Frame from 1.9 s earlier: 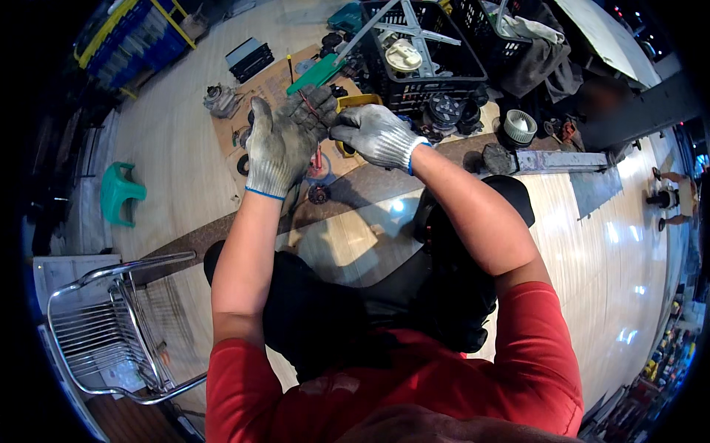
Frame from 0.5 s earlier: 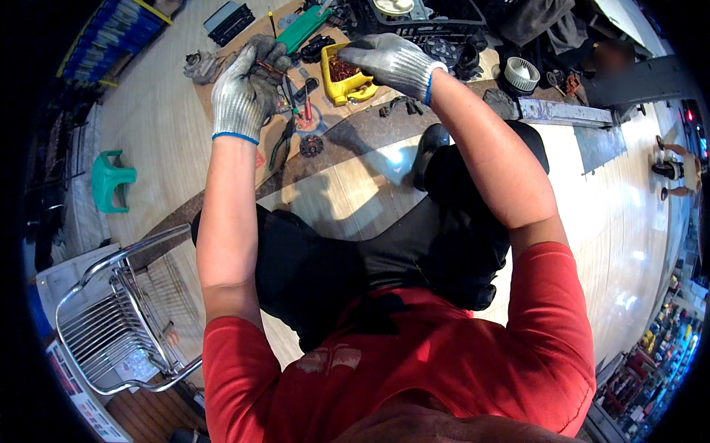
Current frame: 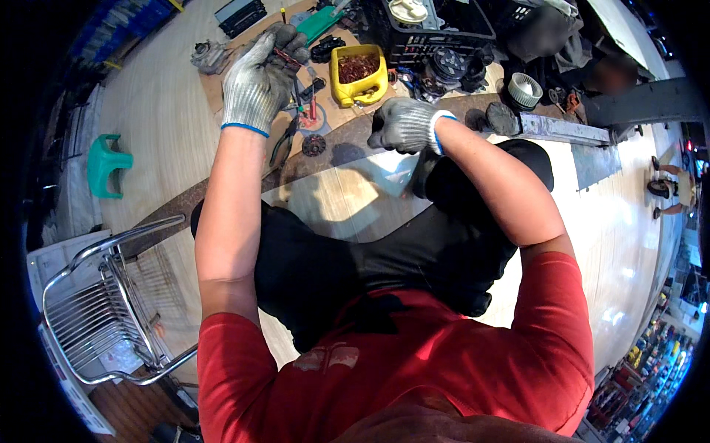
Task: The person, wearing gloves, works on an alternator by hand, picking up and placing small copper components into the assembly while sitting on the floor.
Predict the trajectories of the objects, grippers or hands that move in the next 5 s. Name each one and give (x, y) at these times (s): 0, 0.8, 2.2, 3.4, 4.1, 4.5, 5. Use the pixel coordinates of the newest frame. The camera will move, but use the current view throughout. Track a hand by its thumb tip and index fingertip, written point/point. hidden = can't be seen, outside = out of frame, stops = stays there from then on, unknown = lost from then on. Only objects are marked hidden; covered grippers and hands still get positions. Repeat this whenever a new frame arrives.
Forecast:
coil of thin copper wire: (285, 58) (308, 93) (242, 77) (322, 85) (209, 45) (187, 72) (236, 64)
left hand: (260, 36)/(279, 28) (274, 110)/(301, 100) (204, 50)/(224, 28) (300, 53)/(320, 41) (178, 46)/(191, 28) (174, 69)/(178, 56) (240, 56)/(229, 52)
right hand: (376, 141)/(388, 137) (390, 82)/(379, 77) (420, 44)/(422, 29) (377, 26)/(383, 27) (328, 93)/(332, 92) (369, 146)/(363, 139) (485, 223)/(488, 218)

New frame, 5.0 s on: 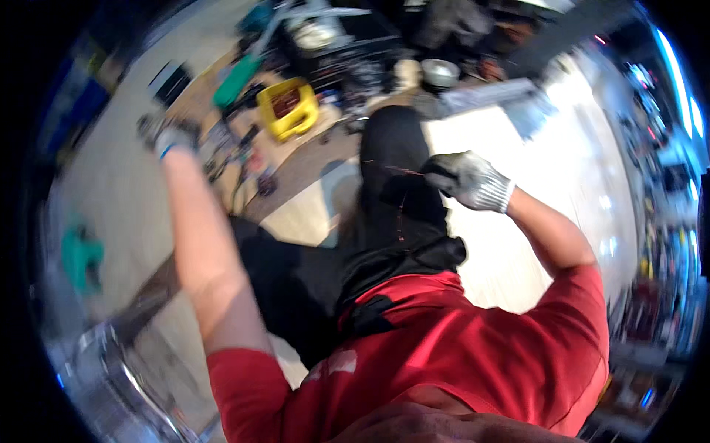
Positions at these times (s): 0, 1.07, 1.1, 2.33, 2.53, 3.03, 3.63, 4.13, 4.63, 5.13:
coil of thin copper wire: (177, 125) (219, 121) (240, 122) (170, 123) (187, 125) (209, 136) (217, 110) (224, 108) (203, 116) (213, 119)
left hand: (176, 125)/(166, 124) (173, 137)/(158, 130) (175, 136)/(161, 127) (135, 136)/(139, 122) (168, 114)/(178, 105) (193, 131)/(199, 118) (176, 131)/(213, 99) (220, 116)/(220, 98) (202, 118)/(201, 106) (197, 118)/(201, 100)
right hand: (430, 179)/(431, 176) (605, 329)/(604, 334) (610, 336)/(609, 342) (549, 210)/(547, 211) (485, 123)/(481, 106) (225, 143)/(231, 128) (227, 127)/(241, 116) (236, 121)/(244, 112) (234, 126)/(240, 123) (238, 125)/(236, 129)

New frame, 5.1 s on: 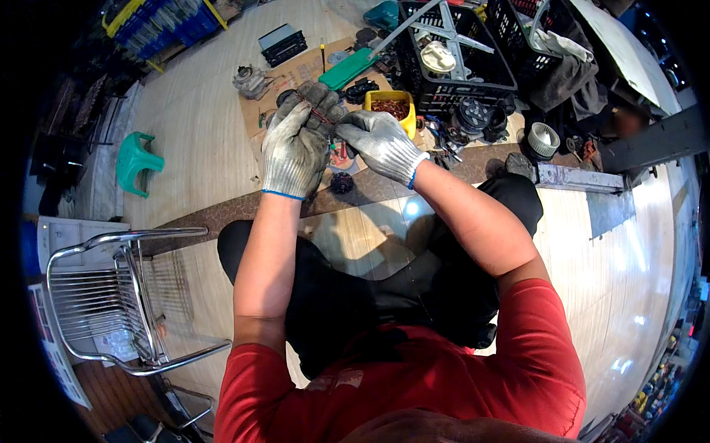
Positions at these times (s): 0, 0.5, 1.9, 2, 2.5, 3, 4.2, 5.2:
coil of thin copper wire: (318, 113) (317, 108) (317, 105) (318, 105) (309, 126) (331, 145) (346, 106) (306, 111)
left hand: (302, 105)/(312, 87) (311, 112)/(328, 94) (269, 100)/(313, 83) (263, 101)/(313, 82) (272, 98)/(322, 98) (324, 122)/(346, 138) (291, 98)/(348, 92) (261, 94)/(302, 81)
right hand: (341, 131)/(338, 132) (353, 140)/(362, 146) (349, 139)/(344, 141) (349, 135)/(346, 140) (344, 147)/(344, 136) (364, 135)/(358, 131) (365, 115)/(362, 121) (334, 132)/(341, 132)

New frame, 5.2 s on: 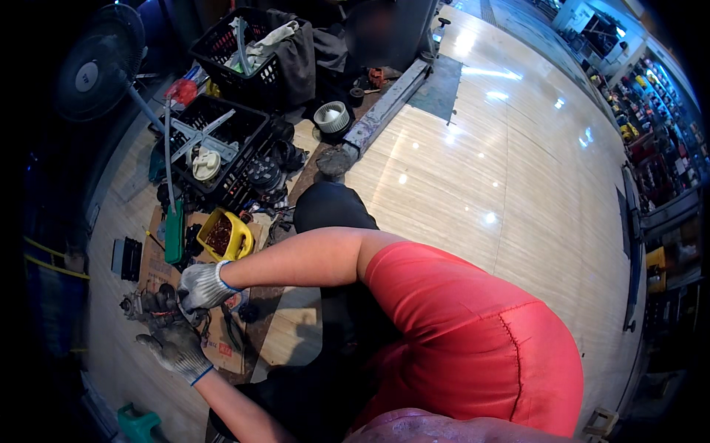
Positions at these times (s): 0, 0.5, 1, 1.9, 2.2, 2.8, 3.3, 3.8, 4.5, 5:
coil of thin copper wire: (163, 313) (162, 315) (175, 336) (188, 293) (167, 298) (171, 311) (201, 297) (173, 297) (181, 310) (195, 295)
left hand: (134, 333)/(144, 297) (134, 336)/(140, 299) (150, 337)/(161, 312) (150, 314)/(183, 279) (138, 334)/(157, 285) (138, 333)/(164, 296) (172, 303)/(202, 289) (141, 331)/(164, 285) (141, 326)/(176, 293) (163, 304)/(194, 284)
right hand: (188, 307)/(194, 300) (191, 311)/(195, 302) (203, 319)/(205, 306) (189, 288)/(196, 282) (196, 304)/(202, 301) (205, 300)/(212, 298) (195, 282)/(201, 277) (192, 300)/(202, 301) (205, 298)/(214, 296) (193, 286)/(204, 282)

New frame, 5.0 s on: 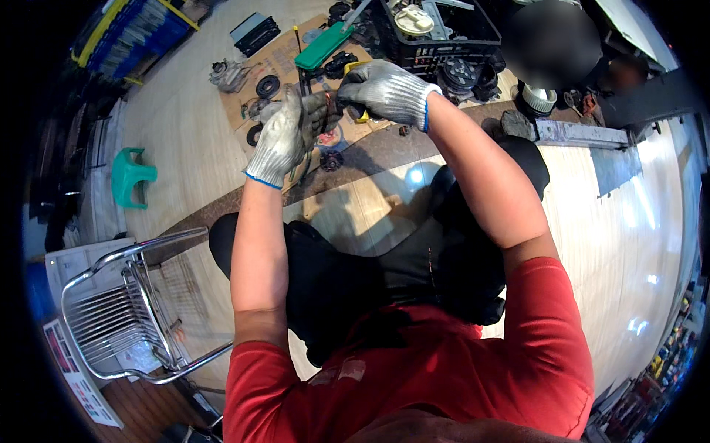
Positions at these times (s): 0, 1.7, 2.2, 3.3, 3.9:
coil of thin copper wire: (328, 107) (302, 115) (334, 122) (301, 107) (314, 101)
left hand: (286, 87)/(331, 98) (284, 90)/(304, 84) (309, 90)/(337, 109) (246, 85)/(312, 87) (265, 83)/(313, 82)
right hand: (340, 99)/(351, 105) (331, 118)/(349, 122) (348, 108)/(353, 95) (341, 119)/(355, 123) (330, 103)/(339, 113)

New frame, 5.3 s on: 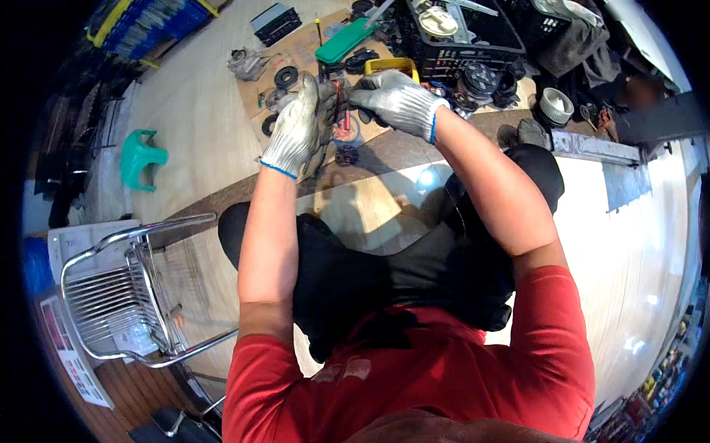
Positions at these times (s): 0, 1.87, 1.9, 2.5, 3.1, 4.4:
coil of thin copper wire: (337, 100) (343, 118) (347, 115) (326, 93) (245, 94) (318, 87)
left hand: (308, 74)/(341, 86) (358, 114)/(362, 120) (354, 116)/(358, 123) (307, 78)/(323, 69) (221, 77)/(232, 67) (306, 94)/(323, 95)
right hand: (360, 108)/(356, 109) (376, 108)/(378, 100) (370, 105)/(375, 97) (338, 109)/(335, 104) (340, 125)/(335, 113) (339, 98)/(329, 84)

